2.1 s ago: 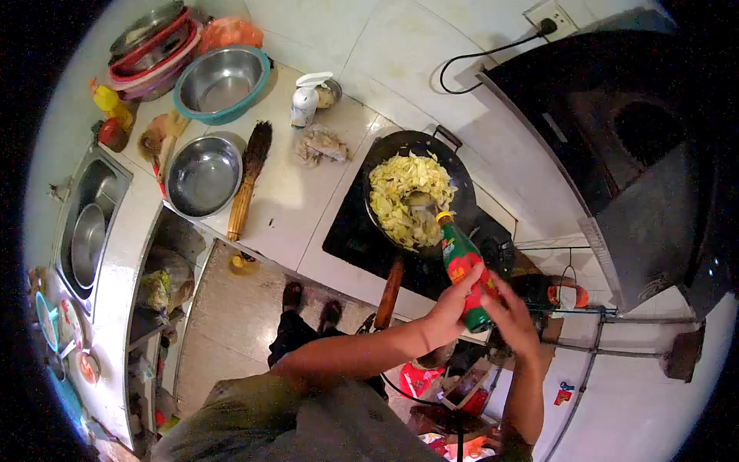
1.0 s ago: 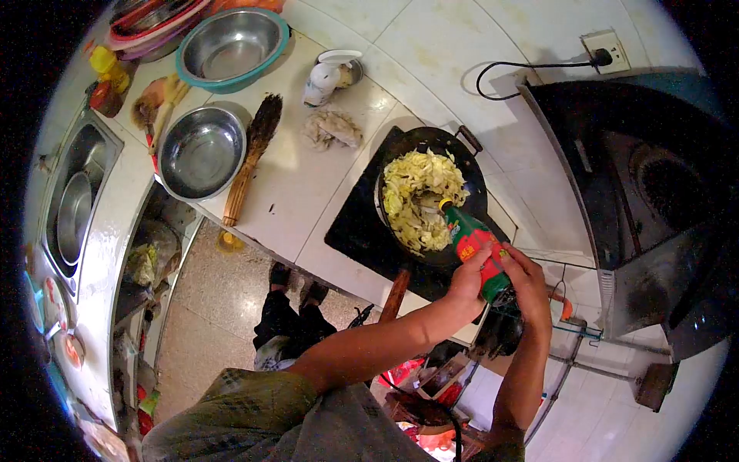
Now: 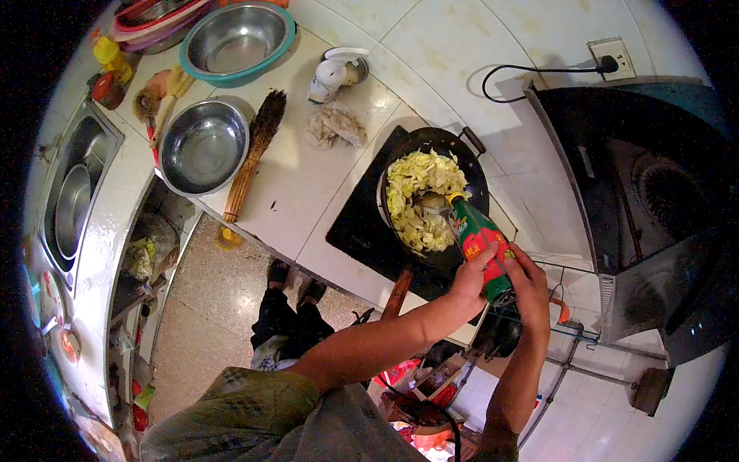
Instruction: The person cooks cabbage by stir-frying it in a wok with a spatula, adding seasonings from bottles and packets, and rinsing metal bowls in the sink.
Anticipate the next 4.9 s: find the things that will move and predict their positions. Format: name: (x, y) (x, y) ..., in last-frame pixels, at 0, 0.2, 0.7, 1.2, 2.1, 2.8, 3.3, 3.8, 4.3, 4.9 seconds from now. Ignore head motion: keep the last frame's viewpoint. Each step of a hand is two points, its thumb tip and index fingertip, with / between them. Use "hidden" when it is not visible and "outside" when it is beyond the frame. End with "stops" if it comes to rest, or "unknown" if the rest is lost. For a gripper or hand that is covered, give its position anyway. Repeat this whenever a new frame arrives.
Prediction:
green sauce bottle with red label: (482, 245) (482, 246) (499, 331) (459, 411) hidden hidden hidden hidden hidden hidden
long-handled metal spatula: (436, 207) (436, 207) (436, 207) (436, 207) (436, 207) (446, 217) (446, 212) (464, 264) (446, 243) (481, 223)
left hand: (491, 244)/(499, 245) (490, 244)/(499, 247) (490, 366)/(484, 330) (454, 428)/(460, 407) (246, 414)/(232, 408) (365, 344)/(359, 323) (414, 317)/(410, 306) (411, 316)/(406, 305) stops
right hand: (508, 259)/(511, 248) (507, 261)/(510, 250) (541, 310)/(530, 277) (487, 398)/(510, 379) (343, 270)/(343, 269) (466, 284)/(486, 264) (479, 264)/(483, 250) (510, 319)/(511, 303) (479, 304)/(483, 287) (500, 262)/(496, 254)

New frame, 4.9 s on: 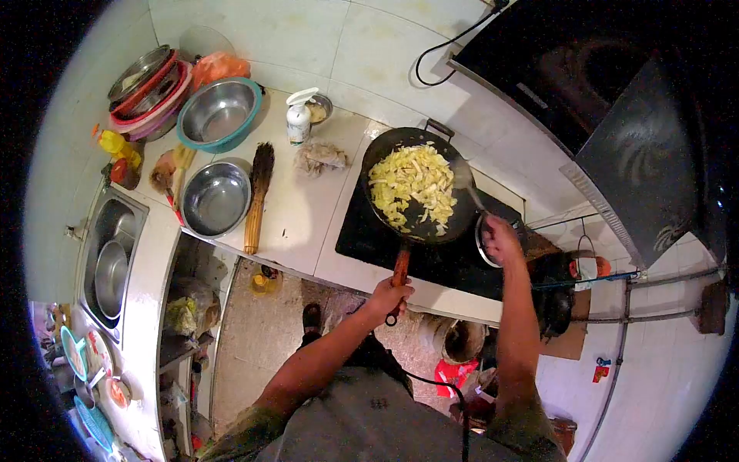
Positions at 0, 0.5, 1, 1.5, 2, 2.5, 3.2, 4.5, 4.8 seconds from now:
long-handled metal spatula: (475, 198) (466, 183) (457, 216) (481, 202) (436, 191) (466, 242) (470, 197) (473, 224) (438, 208)
right hand: (490, 218)/(486, 213) (475, 203)/(479, 195) (491, 250)/(486, 232) (493, 234)/(492, 230) (445, 213)/(445, 204) (502, 269)/(497, 254) (486, 221)/(482, 221) (505, 242)/(500, 227) (463, 234)/(464, 222)

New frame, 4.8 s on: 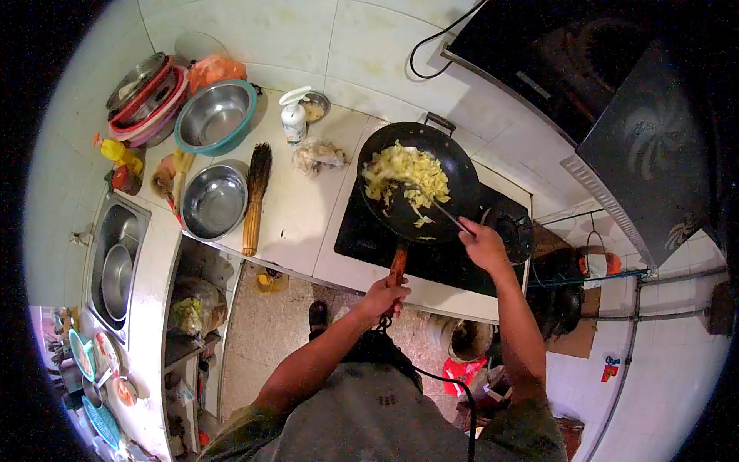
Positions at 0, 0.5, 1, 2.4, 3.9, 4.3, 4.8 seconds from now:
long-handled metal spatula: (438, 206) (448, 194) (434, 206) (454, 191) (431, 202) (469, 230) (472, 226)
right hand: (462, 234)/(464, 221) (475, 216)/(472, 222) (452, 232)/(451, 213) (469, 222)/(473, 209) (444, 221)/(446, 203) (514, 262)/(506, 241) (511, 248)/(506, 231)

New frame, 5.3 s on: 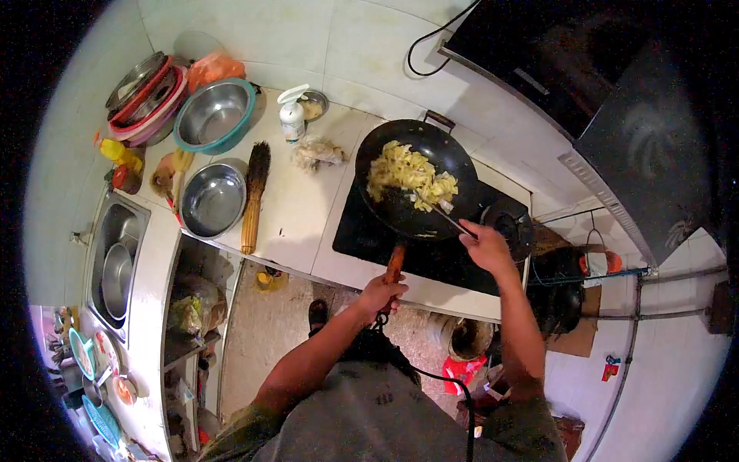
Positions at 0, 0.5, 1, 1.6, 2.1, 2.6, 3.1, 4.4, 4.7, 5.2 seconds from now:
long-handled metal spatula: (442, 213) (448, 199) (428, 204) (461, 193) (459, 225) (455, 223) (453, 208) stops
left hand: (406, 288)/(404, 280) (406, 288)/(404, 281) (406, 288)/(404, 280) (403, 285)/(402, 279) (289, 305)/(298, 301) (250, 365)/(254, 364) (281, 397)/(284, 397) (311, 407)/(308, 409) (315, 400)/(311, 402) (318, 398)/(312, 399)
right hand: (465, 241)/(464, 228) (469, 222)/(465, 223) (461, 236)/(456, 216) (471, 222)/(476, 207) (488, 257)/(489, 240) (481, 262)/(481, 242) (530, 271)/(542, 264) (456, 286)/(460, 282) (454, 280)/(458, 273) (436, 284)/(441, 280)

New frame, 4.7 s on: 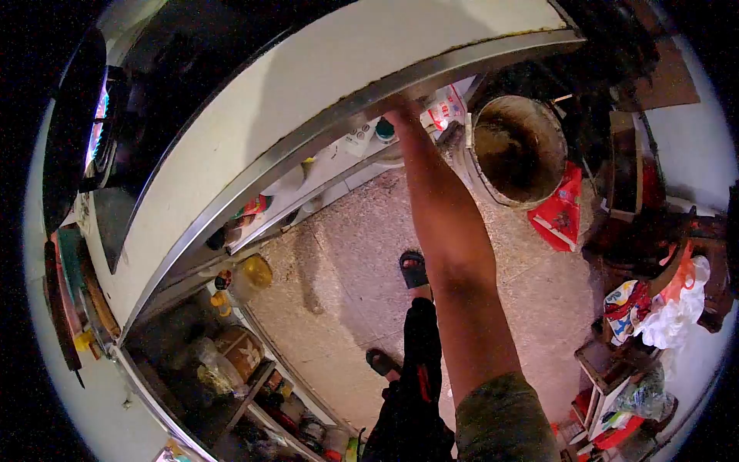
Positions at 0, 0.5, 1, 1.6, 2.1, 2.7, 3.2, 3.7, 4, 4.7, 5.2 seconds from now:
white plastic seasoning packet: hidden (414, 104) (414, 104) (410, 103) (472, 188) hidden hidden hidden hidden hidden hidden
left hand: (318, 421)/(320, 422) (319, 418)/(319, 417) (325, 421)/(323, 419) (328, 423)/(325, 419) (330, 436)/(319, 424) unknown
right hand: (381, 84)/(388, 70) (319, 125)/(322, 109) (421, 128)/(426, 119) (395, 114)/(399, 113) (489, 212)/(486, 205) unknown

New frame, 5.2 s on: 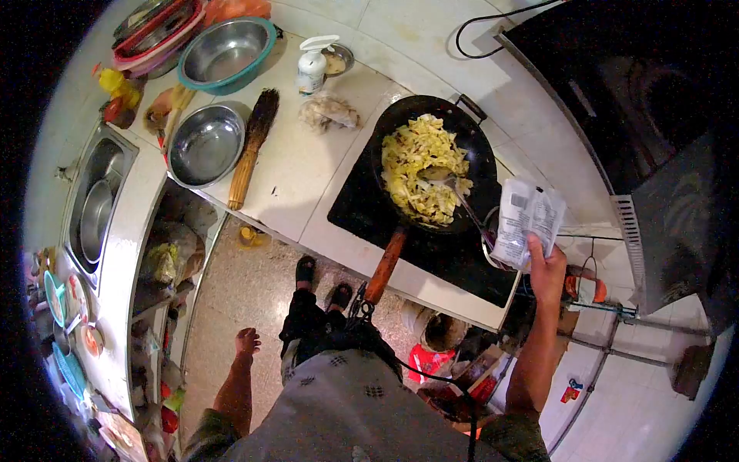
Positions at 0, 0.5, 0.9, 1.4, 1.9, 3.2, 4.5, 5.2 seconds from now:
long-handled metal spatula: (464, 203) (464, 203) (464, 203) (464, 203) (464, 203) (479, 204) (467, 203) (468, 187)
white plastic seasoning packet: (528, 224) (498, 202) (513, 229) (474, 201) (279, 141) (257, 135) stops
left hand: (253, 329)/(255, 329) (252, 314)/(252, 312) (257, 288)/(257, 285) (364, 253)/(353, 204) (274, 163)/(268, 168) (409, 264)/(406, 262) stops
right hand: (530, 238)/(529, 238) (504, 215)/(503, 218) (519, 242)/(518, 245) (475, 220)/(479, 209) (494, 245)/(515, 230) (504, 243)/(506, 228) (502, 247)/(503, 228) (495, 219)/(490, 226)

